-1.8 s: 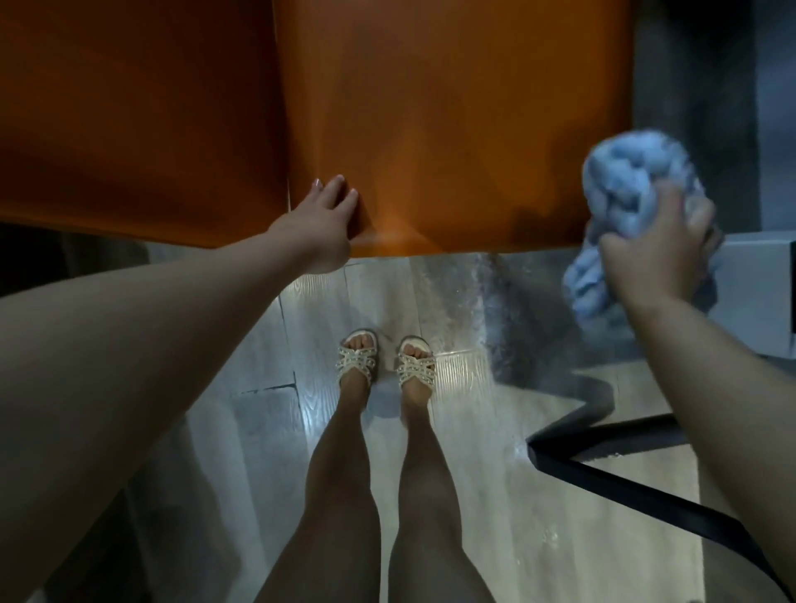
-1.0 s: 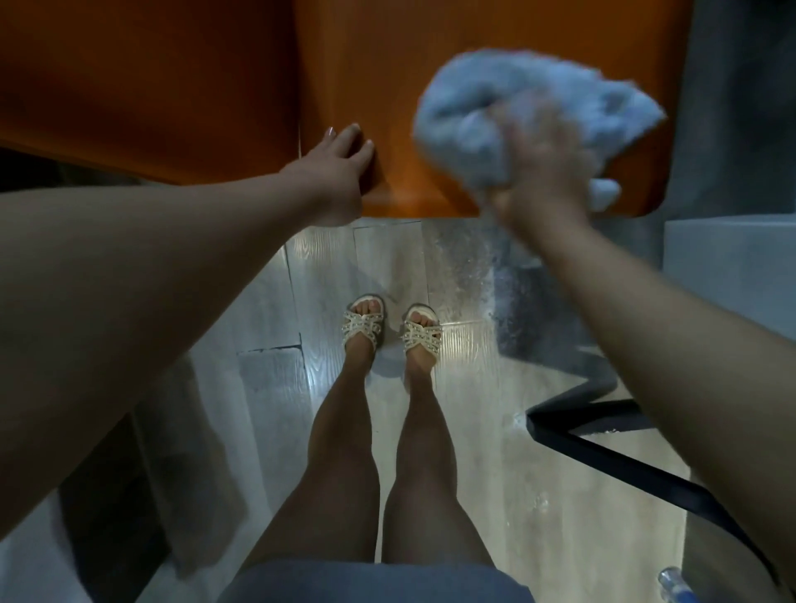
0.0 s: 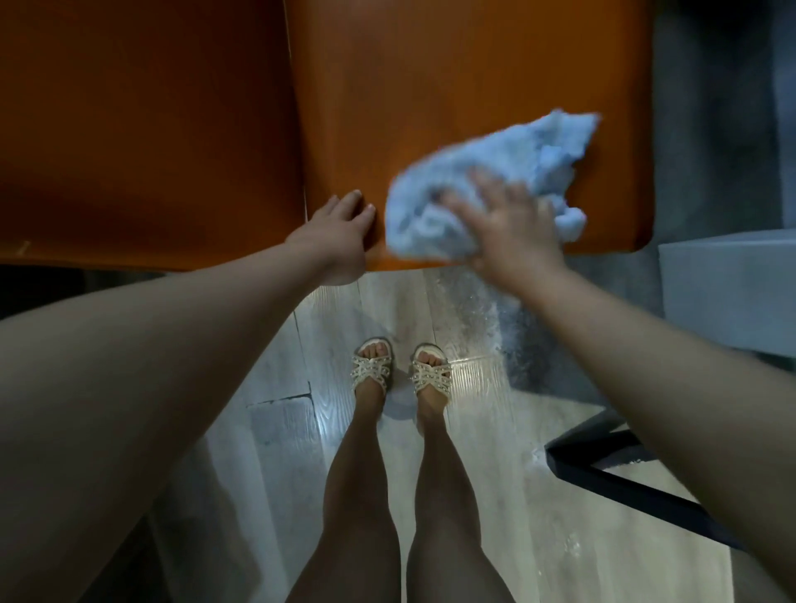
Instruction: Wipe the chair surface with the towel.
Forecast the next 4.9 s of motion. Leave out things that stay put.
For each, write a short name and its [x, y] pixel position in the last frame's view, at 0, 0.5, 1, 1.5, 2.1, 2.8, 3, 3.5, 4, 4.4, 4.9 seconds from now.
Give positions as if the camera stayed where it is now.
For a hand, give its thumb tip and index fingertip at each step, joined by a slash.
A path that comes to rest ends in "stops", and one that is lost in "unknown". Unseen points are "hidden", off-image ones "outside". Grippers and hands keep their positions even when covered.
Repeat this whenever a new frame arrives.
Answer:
light blue striped towel: [485, 187] [410, 149] [459, 199] [616, 183] [652, 235] [407, 61] [385, 39] outside [376, 8] [399, 65] [387, 94]
left hand: [360, 251]/[369, 195] [309, 186]/[301, 135] [364, 241]/[367, 187] [403, 253]/[427, 197] [427, 235]/[429, 182] [269, 20]/outside outside outside outside outside outside
right hand: [465, 242]/[447, 177] [366, 220]/[329, 183] [437, 258]/[401, 221] [588, 238]/[595, 178] [658, 202]/[708, 186] [384, 9]/outside outside outside [291, 3]/outside [301, 102]/[288, 100] [298, 112]/[283, 103]

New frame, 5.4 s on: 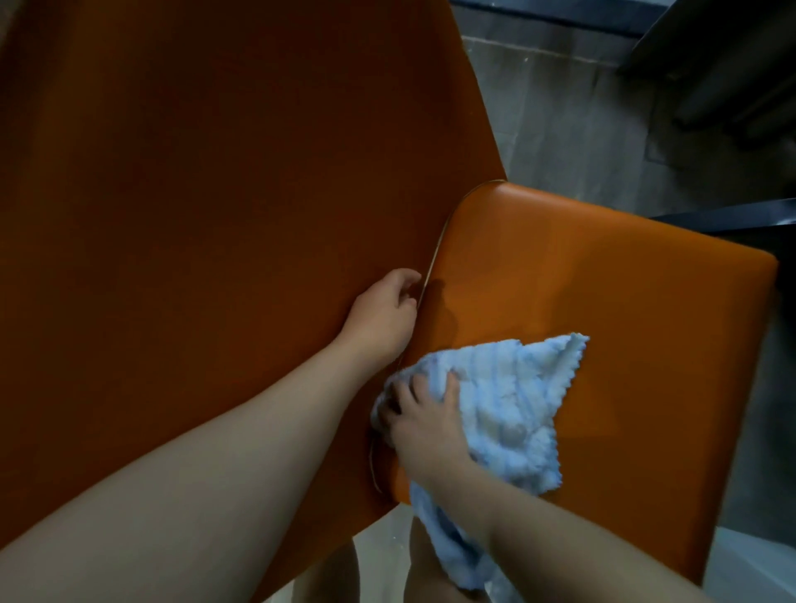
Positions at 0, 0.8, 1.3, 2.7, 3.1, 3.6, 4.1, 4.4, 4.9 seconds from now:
light blue striped towel: [485, 423] [495, 485] [521, 496] [553, 586] [481, 472] [528, 512] outside outside outside
left hand: [408, 292]/[418, 268] [386, 365]/[405, 331] [361, 482]/[370, 421] [361, 533]/[373, 488] [389, 486]/[385, 471] [436, 473]/[448, 413] [483, 510]/[505, 451] [524, 541]/[544, 471] [610, 424]/[710, 258]
right hand: [389, 427]/[377, 396] [395, 487]/[379, 435] [428, 525]/[402, 486] [465, 551]/[458, 513] [415, 463]/[429, 403] [475, 501]/[497, 441] outside outside/[777, 582] outside

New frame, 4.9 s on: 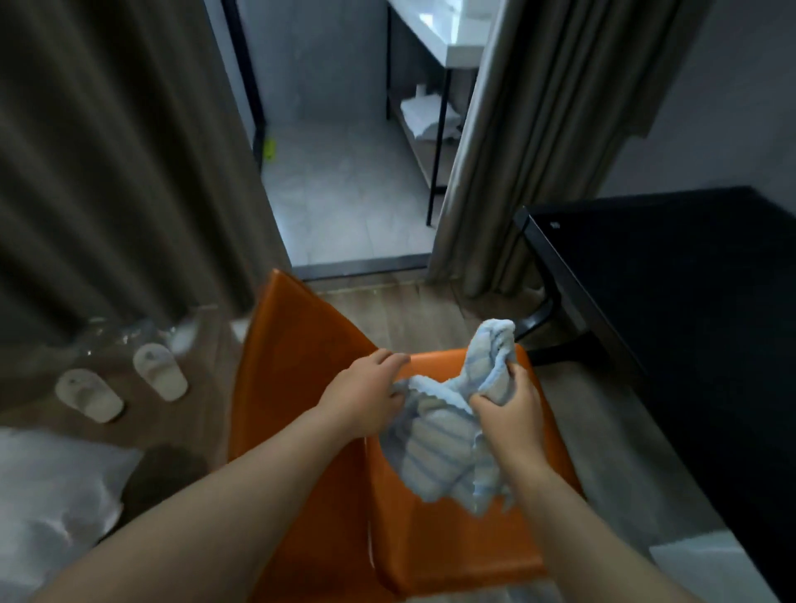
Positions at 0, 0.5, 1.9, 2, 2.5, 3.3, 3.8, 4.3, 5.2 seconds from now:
light blue striped towel: [454, 425] [318, 343] [408, 280] [406, 295] [445, 321] [396, 352] [369, 355] [354, 315] [378, 260]
left hand: [404, 385]/[409, 348] [291, 286]/[306, 255] [433, 267]/[435, 264] [440, 282]/[449, 283] [472, 317]/[469, 314] [433, 360]/[438, 357] [398, 362]/[395, 360] [395, 323]/[393, 322] [417, 248]/[424, 257]
right hand: [473, 396]/[488, 363] [351, 319]/[384, 291] [442, 321]/[451, 326] [442, 341]/[454, 349] [467, 371]/[484, 385] [447, 375]/[481, 390] [420, 383]/[441, 391] [398, 337]/[407, 343] [388, 232]/[396, 252]

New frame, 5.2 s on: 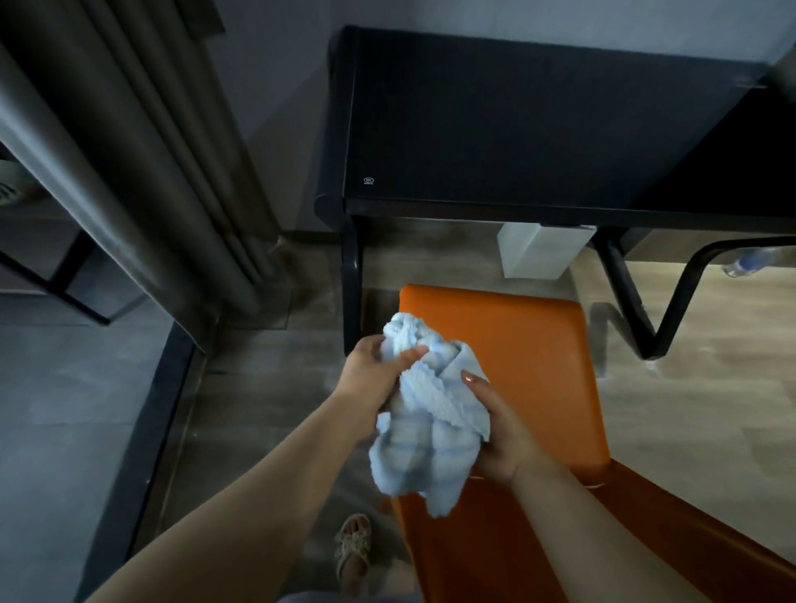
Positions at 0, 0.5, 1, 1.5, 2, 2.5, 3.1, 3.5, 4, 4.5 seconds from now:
light blue striped towel: [427, 408] [530, 512] [484, 477] [504, 480] [521, 483] [554, 479] [632, 469] [612, 477] [458, 490] [450, 483]
left hand: [425, 344]/[398, 341] [411, 456]/[398, 467] [387, 465]/[386, 475] [382, 467]/[391, 471] [387, 467]/[395, 468] [405, 455]/[404, 431] [466, 474]/[464, 475] [475, 475]/[470, 469] [427, 457]/[421, 459] [396, 472]/[397, 474]
right hand: [446, 377]/[412, 377] [493, 509]/[488, 474] [450, 447]/[451, 444] unknown

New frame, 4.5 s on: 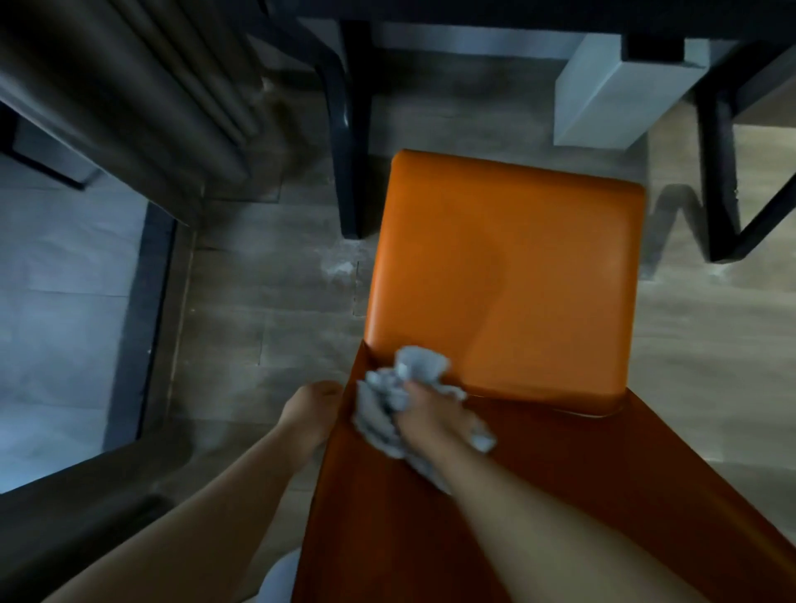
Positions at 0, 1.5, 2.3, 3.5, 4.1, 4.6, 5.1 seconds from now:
light blue striped towel: [410, 410] [562, 435] [632, 442] [538, 449] [408, 439] [392, 432] [461, 464]
left hand: [345, 395]/[350, 394] [396, 421]/[394, 400] [418, 433]/[419, 422] [344, 389]/[362, 386] [347, 395]/[356, 387] [347, 393]/[357, 388] [408, 425]/[405, 418]
right hand: [394, 405]/[396, 392] [530, 440]/[526, 422] [596, 435]/[595, 422] [505, 439]/[509, 418] [392, 444]/[385, 402] [372, 446]/[368, 395] [436, 482]/[438, 422]

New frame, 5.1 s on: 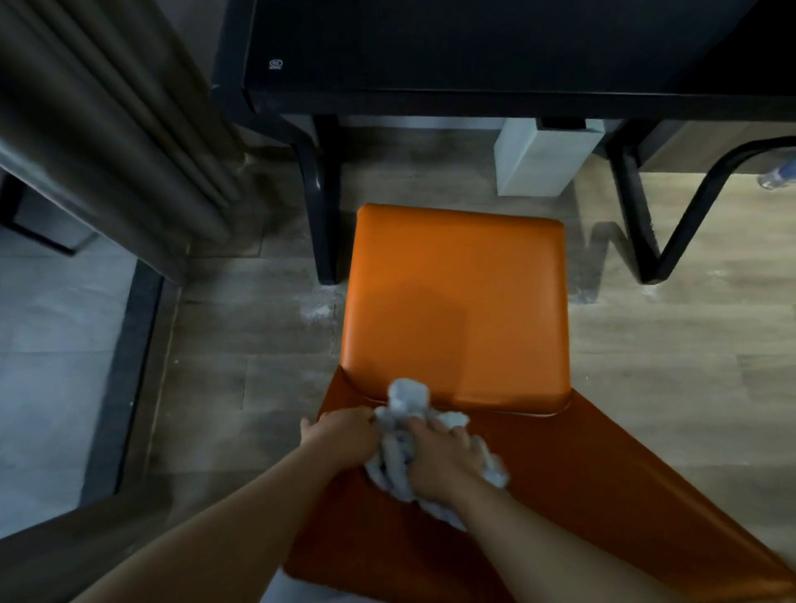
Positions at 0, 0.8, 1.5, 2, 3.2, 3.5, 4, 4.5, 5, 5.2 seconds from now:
light blue striped towel: [425, 450] [613, 424] [494, 453] [429, 448] [480, 467] [541, 466] [632, 455] [629, 454] [459, 491] [363, 486]
left hand: [378, 419]/[377, 418] [405, 426]/[401, 420] [393, 408]/[391, 395] [336, 415]/[348, 397] [349, 436]/[353, 440] [383, 460]/[367, 453] [391, 466]/[373, 460] [378, 454]/[361, 462] [311, 450]/[310, 416] [310, 439]/[311, 433]
right hand: [405, 466]/[404, 418] [571, 422]/[574, 404] [469, 468]/[459, 422] [408, 448]/[418, 416] [469, 483]/[453, 427] [503, 483]/[493, 433] [591, 475]/[583, 422] [604, 484]/[587, 422] [439, 493]/[426, 446] [348, 503]/[329, 439]

